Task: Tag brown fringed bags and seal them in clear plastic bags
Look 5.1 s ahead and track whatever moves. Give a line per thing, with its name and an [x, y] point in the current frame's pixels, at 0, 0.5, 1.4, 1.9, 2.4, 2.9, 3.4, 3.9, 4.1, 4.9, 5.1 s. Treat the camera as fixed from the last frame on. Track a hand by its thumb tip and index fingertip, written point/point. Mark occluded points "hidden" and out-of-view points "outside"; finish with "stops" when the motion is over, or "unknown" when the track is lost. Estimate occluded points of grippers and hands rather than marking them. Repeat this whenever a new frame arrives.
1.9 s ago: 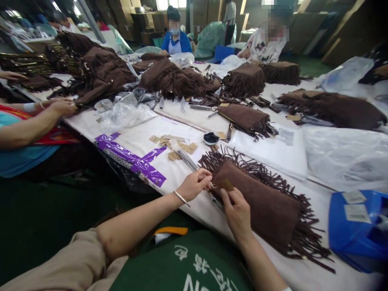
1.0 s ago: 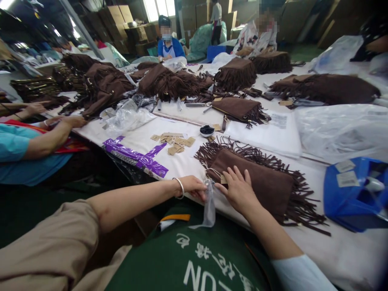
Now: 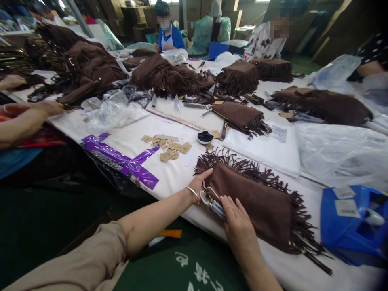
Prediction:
brown fringed bag: [252, 202] [255, 204] [252, 198] [258, 205] [254, 198] [260, 203] [251, 202] [249, 201] [246, 203] [250, 198] [251, 195]
left hand: [213, 171]/[222, 177] [230, 183]/[234, 171] [254, 231]/[280, 223] [265, 232]/[285, 233] [266, 241]/[273, 241] [265, 216]/[277, 217] [241, 201]/[245, 182] [240, 199]/[244, 182] [218, 167]/[218, 165] [244, 155]/[244, 168] [250, 154]/[250, 166]
right hand: [230, 215]/[222, 196] [227, 222]/[217, 203] [355, 264]/[344, 246] [344, 243]/[293, 208] [281, 207]/[278, 190] [380, 275]/[331, 227] [252, 208]/[263, 193] [261, 221]/[269, 203] [318, 232]/[307, 219] [279, 166]/[260, 175] [283, 167]/[263, 175]

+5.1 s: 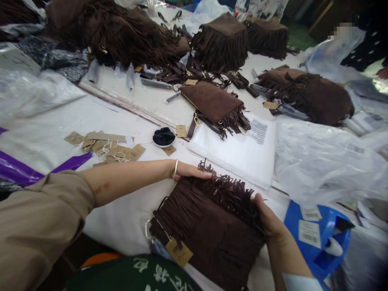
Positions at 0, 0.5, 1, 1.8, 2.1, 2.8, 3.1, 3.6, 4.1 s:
brown fringed bag: [209, 230] [206, 242] [204, 236] [204, 236] [204, 236] [204, 236] [204, 236] [204, 236] [203, 249]
clear plastic bag: [235, 149] [235, 149] [235, 149] [235, 149] [238, 145] [247, 171] [243, 184] [242, 186] [220, 196]
left hand: [212, 180]/[212, 194] [176, 271]/[204, 256] [160, 192]/[168, 188] [231, 159]/[231, 156] [227, 145]/[224, 145] [234, 202]/[229, 189] [191, 157]/[196, 151] [215, 177]/[216, 178] [178, 184]/[174, 195]
right hand: [252, 194]/[229, 198] outside/[212, 275] [189, 238]/[189, 215] [194, 233]/[195, 212] [196, 232]/[195, 212] [275, 209]/[262, 190] [295, 250]/[309, 230] [270, 246]/[265, 231] [247, 259]/[247, 242]

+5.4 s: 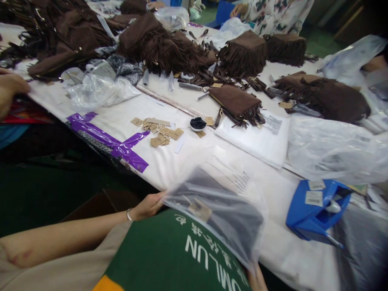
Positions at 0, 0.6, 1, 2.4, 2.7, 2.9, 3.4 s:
brown fringed bag: [213, 212] [241, 202] [281, 157] hidden [230, 174] stops
clear plastic bag: [215, 206] [243, 201] [290, 158] [226, 188] [226, 190] [222, 190] [225, 192]
brown cardboard hang tag: [201, 210] hidden hidden [220, 168] stops
left hand: [171, 199]/[175, 198] [186, 159]/[190, 147] [219, 108]/[224, 92] unknown

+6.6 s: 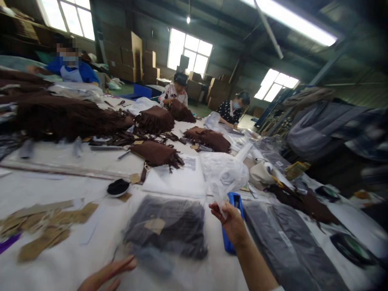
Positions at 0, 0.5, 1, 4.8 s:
small white packet: [219, 202] outside outside hidden
left hand: [122, 278]/[138, 258] outside outside unknown
right hand: [223, 207]/[217, 204] outside outside unknown

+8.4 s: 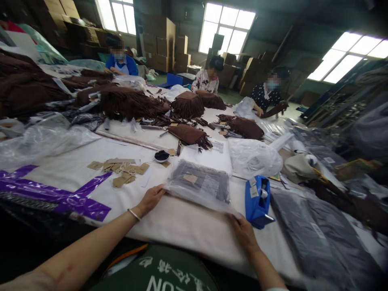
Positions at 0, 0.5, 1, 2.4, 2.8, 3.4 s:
brown fringed bag: [199, 182] [199, 182] [200, 198] [196, 201] stops
clear plastic bag: [199, 188] [192, 203] [192, 204] [194, 206] stops
left hand: [167, 189]/[170, 190] [155, 182]/[155, 183] [194, 197]/[193, 198] [193, 197]/[191, 198] [192, 197]/[192, 196] [188, 198]/[189, 194]
right hand: [231, 217]/[229, 212] [227, 224]/[226, 228] [235, 221]/[234, 224] [275, 229]/[288, 225] [206, 204]/[200, 187] [214, 193]/[216, 183]

